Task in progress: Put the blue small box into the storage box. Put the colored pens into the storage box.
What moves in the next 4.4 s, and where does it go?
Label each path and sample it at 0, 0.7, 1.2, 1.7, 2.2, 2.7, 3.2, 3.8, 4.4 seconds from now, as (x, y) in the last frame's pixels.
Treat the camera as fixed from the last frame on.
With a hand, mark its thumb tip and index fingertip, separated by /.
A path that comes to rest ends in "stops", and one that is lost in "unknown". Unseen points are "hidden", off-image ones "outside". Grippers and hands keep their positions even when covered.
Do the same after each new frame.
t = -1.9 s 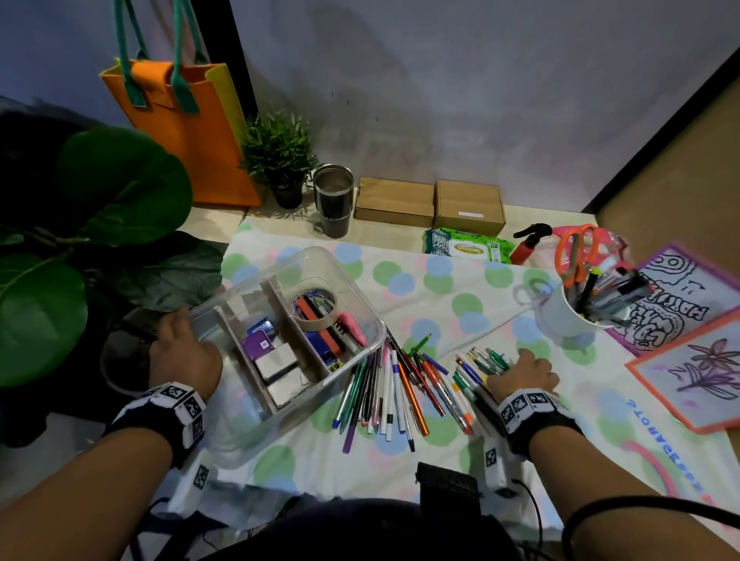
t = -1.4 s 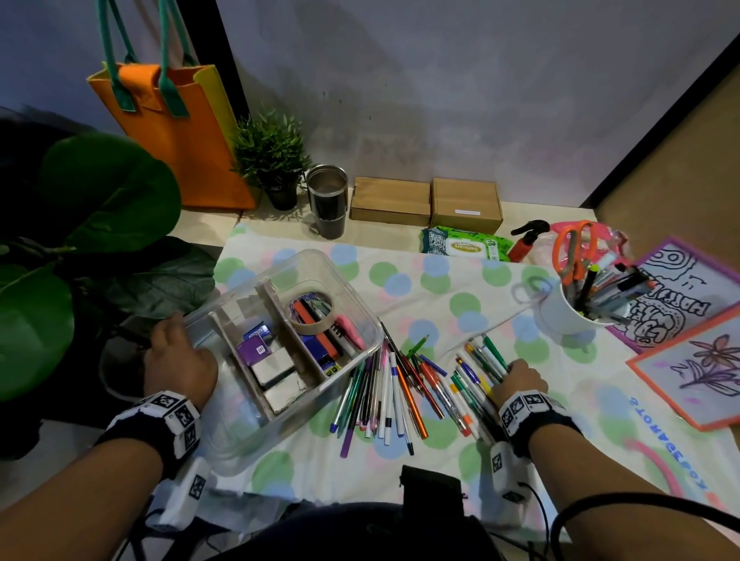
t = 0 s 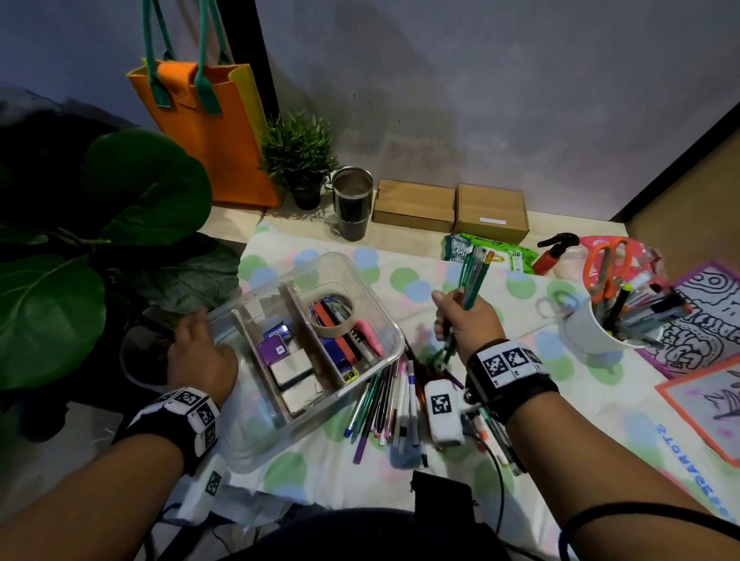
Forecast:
clear plastic storage box: (298, 356) (308, 344) (307, 345) (305, 345) (294, 353) (291, 351) (313, 345) (366, 311) (376, 301)
bunch of green pens and pencils: (465, 298) (260, 350) (287, 345) (314, 339) (341, 333) stops
pile of colored pens: (387, 403) (387, 403) (387, 403) (387, 403) (387, 403) (393, 405) (425, 401) (447, 397) (472, 397)
left hand: (219, 351)/(199, 314) (200, 324)/(199, 309) unknown
right hand: (434, 294)/(447, 310) (237, 368)/(241, 371) unknown

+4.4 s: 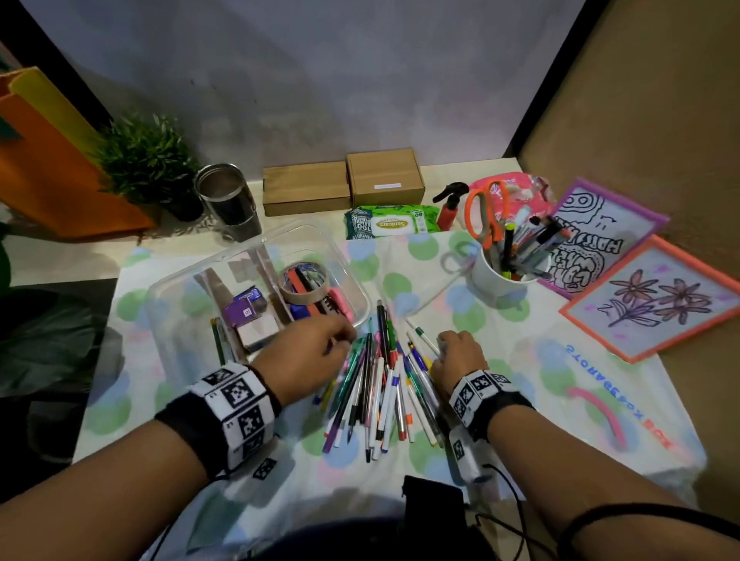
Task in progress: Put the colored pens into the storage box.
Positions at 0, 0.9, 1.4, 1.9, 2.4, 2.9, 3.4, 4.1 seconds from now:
bunch of blue, yellow and white pens: (421, 356) (423, 358) (447, 345) (427, 346) (440, 316) (437, 320) (426, 308) (389, 299)
pile of colored pens: (370, 387) (377, 376) (392, 390) (360, 390) stops
left hand: (348, 335)/(358, 331) (407, 379)/(398, 361) (410, 350)/(405, 343) (412, 288)/(397, 279) (449, 282)/(464, 276) (454, 310)/(460, 304) (448, 314)/(411, 263) (401, 294)/(396, 286)
right hand: (441, 361)/(441, 342) (430, 383)/(434, 361) (442, 363)/(455, 359) (418, 372)/(423, 365) (427, 325)/(412, 298) (422, 322)/(426, 328) (418, 307)/(406, 315) (390, 329)/(386, 339)

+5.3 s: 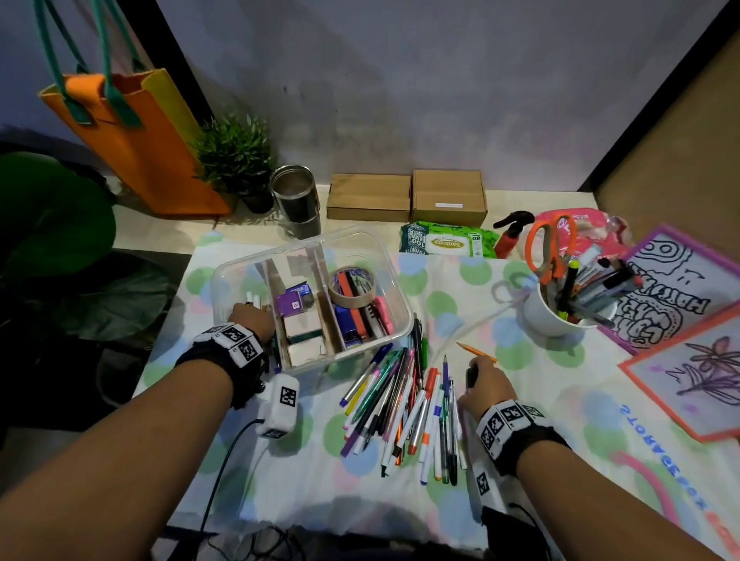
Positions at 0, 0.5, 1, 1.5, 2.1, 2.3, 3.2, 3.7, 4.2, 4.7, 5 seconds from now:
bunch of blue, yellow and white pens: (253, 305) hidden hidden hidden hidden hidden hidden (258, 335) stops
bunch with pink highlighter and dark pens: (472, 378) (488, 352) (465, 367) (463, 381) (453, 391) (477, 376) (473, 347) (337, 290) (258, 309) (258, 342) (258, 342)
left hand: (261, 316)/(247, 314) (264, 308)/(250, 286) (309, 327)/(296, 302) (308, 328)/(294, 306) (308, 329)/(294, 304) (309, 327)/(295, 304) (292, 320)/(279, 294) (228, 306)/(205, 282) (211, 299)/(209, 282) stops
right hand: (468, 397)/(471, 370) (477, 353)/(487, 361) (461, 381)/(472, 372) (448, 386)/(463, 386) (458, 405)/(462, 393) (467, 392)/(477, 382) (454, 346)/(456, 359) (305, 291)/(305, 292) (234, 313)/(257, 293) (317, 306)/(308, 301) (442, 323)/(435, 317)

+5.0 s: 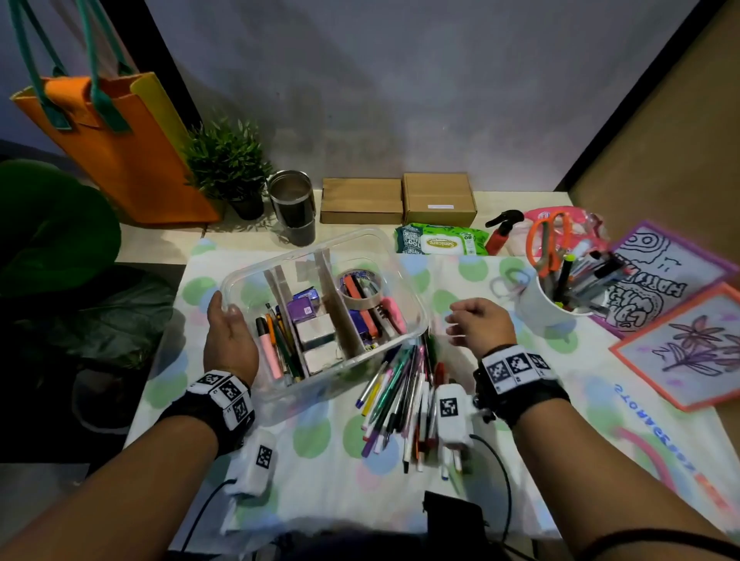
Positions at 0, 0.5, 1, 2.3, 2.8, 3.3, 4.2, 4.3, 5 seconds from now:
bunch of white markers with red and green caps: (438, 391) (444, 403) (458, 375) (317, 314) (274, 307) (269, 304) (271, 348) stops
right hand: (455, 319)/(450, 313) (444, 408)/(461, 387) (455, 380)/(464, 373) (296, 311)/(295, 307) (255, 317)/(271, 304) (259, 313)/(272, 297) (273, 319)/(269, 311) (298, 313)/(290, 314) (417, 345)/(435, 343)

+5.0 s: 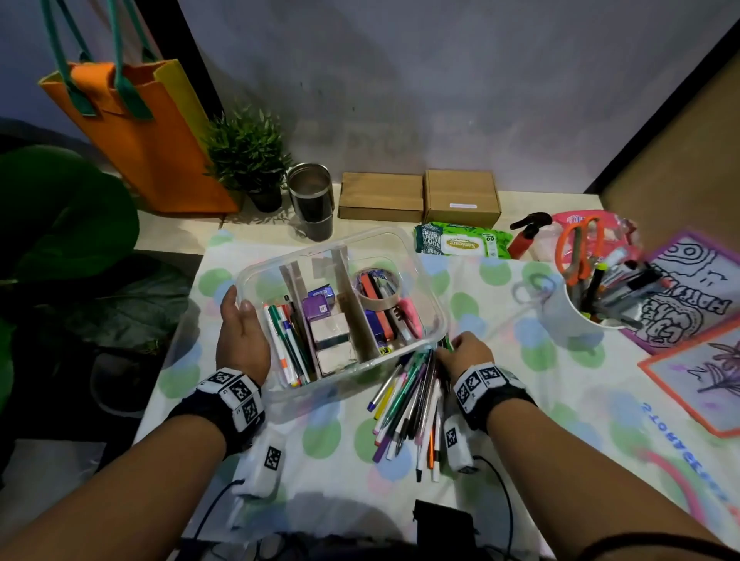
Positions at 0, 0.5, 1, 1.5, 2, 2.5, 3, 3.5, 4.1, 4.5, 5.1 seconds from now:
bunch of black and red pens: (446, 347) (453, 337) (499, 327) (510, 316) (513, 308) (471, 358) (469, 352) (447, 342) (500, 354) (526, 340) (485, 313)
right hand: (434, 349)/(452, 348) (446, 358)/(460, 347) (489, 333)/(484, 336) (481, 312)/(486, 330) (488, 309)/(486, 333) (464, 384)/(477, 384) (476, 369)/(480, 383) (449, 357)/(458, 364) (480, 350)/(484, 358) (506, 332)/(509, 341) (461, 312)/(469, 312)

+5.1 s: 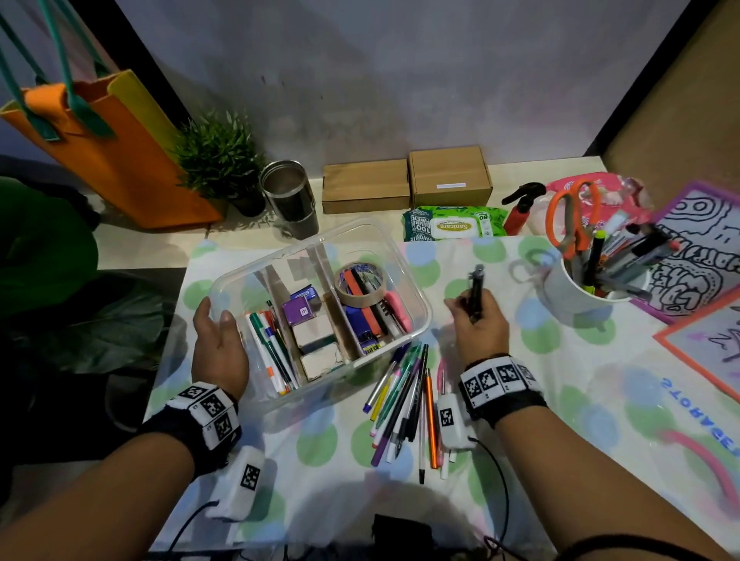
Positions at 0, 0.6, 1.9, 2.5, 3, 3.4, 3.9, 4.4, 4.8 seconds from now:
bunch of black and red pens: (475, 298) (466, 303) (263, 337) (277, 346) stops
bunch of pink, orange and white pens: (436, 416) (436, 416) (436, 416) (436, 416) (436, 416) (419, 410) (441, 381) (427, 389) (461, 374)
right hand: (449, 300)/(457, 300) (443, 314)/(450, 312) (258, 349)/(272, 349) (443, 321)/(439, 329) (451, 407)/(456, 418) (430, 392)/(446, 388) (433, 374)/(449, 386) (430, 396)/(442, 393) (450, 368)/(463, 374)

